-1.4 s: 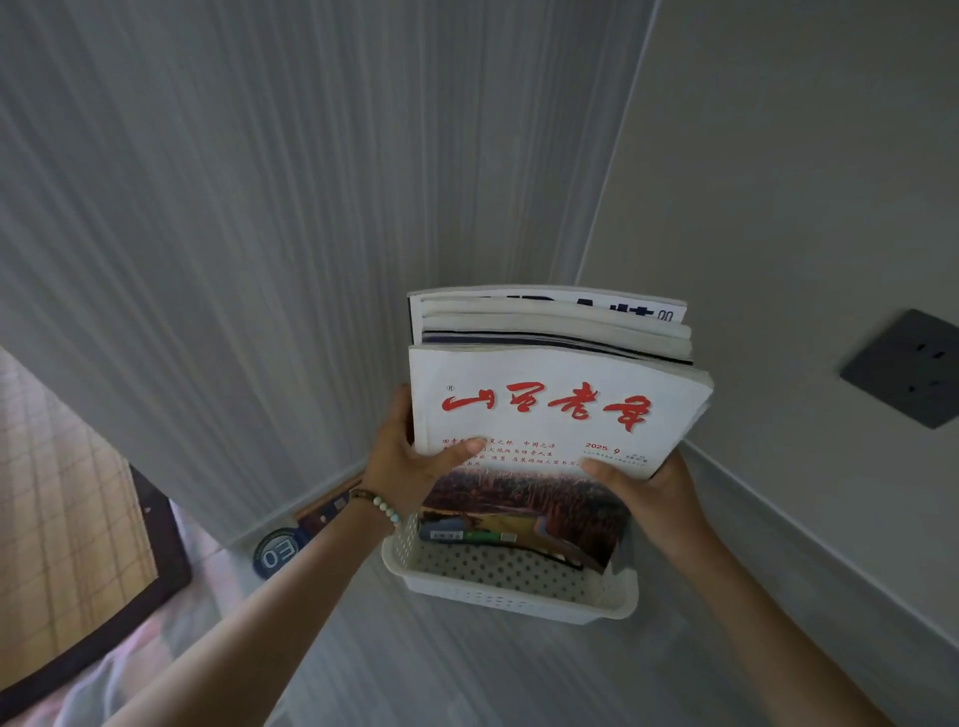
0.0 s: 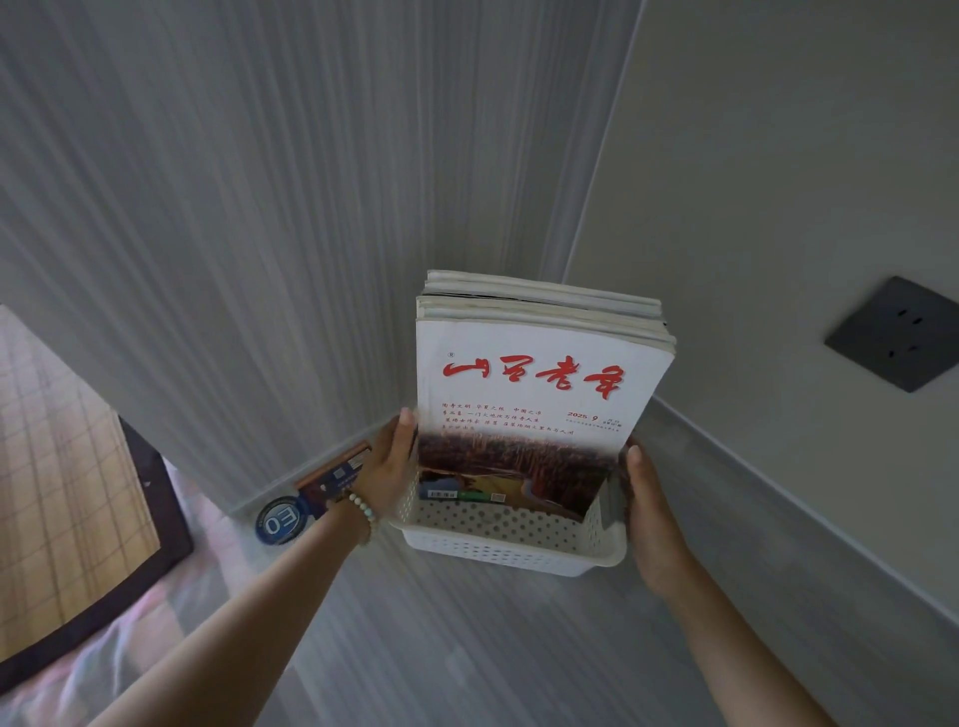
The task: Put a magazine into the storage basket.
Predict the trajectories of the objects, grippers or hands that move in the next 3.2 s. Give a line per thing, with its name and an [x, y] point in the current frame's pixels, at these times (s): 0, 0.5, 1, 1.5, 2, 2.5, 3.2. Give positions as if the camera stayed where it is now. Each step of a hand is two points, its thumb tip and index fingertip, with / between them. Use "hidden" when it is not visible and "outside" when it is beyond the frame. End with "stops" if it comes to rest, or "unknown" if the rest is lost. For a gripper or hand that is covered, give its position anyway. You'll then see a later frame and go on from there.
stack of magazines: [532, 397] [532, 396] [434, 412] [283, 437] [314, 406] stops
white perforated plastic basket: [506, 531] [503, 536] [444, 556] [345, 575] [354, 542] [358, 523] [357, 529]
left hand: [419, 411]/[429, 412] [421, 419]/[438, 409] [328, 479]/[341, 460] [191, 551]/[186, 516] [237, 512]/[205, 487] [247, 489]/[214, 469] [245, 482]/[211, 459]
right hand: [615, 450]/[602, 427] [589, 445]/[586, 424] [506, 441]/[499, 420] [365, 433]/[362, 412] [386, 422]/[381, 399] [383, 409]/[381, 390] [385, 420]/[388, 400]

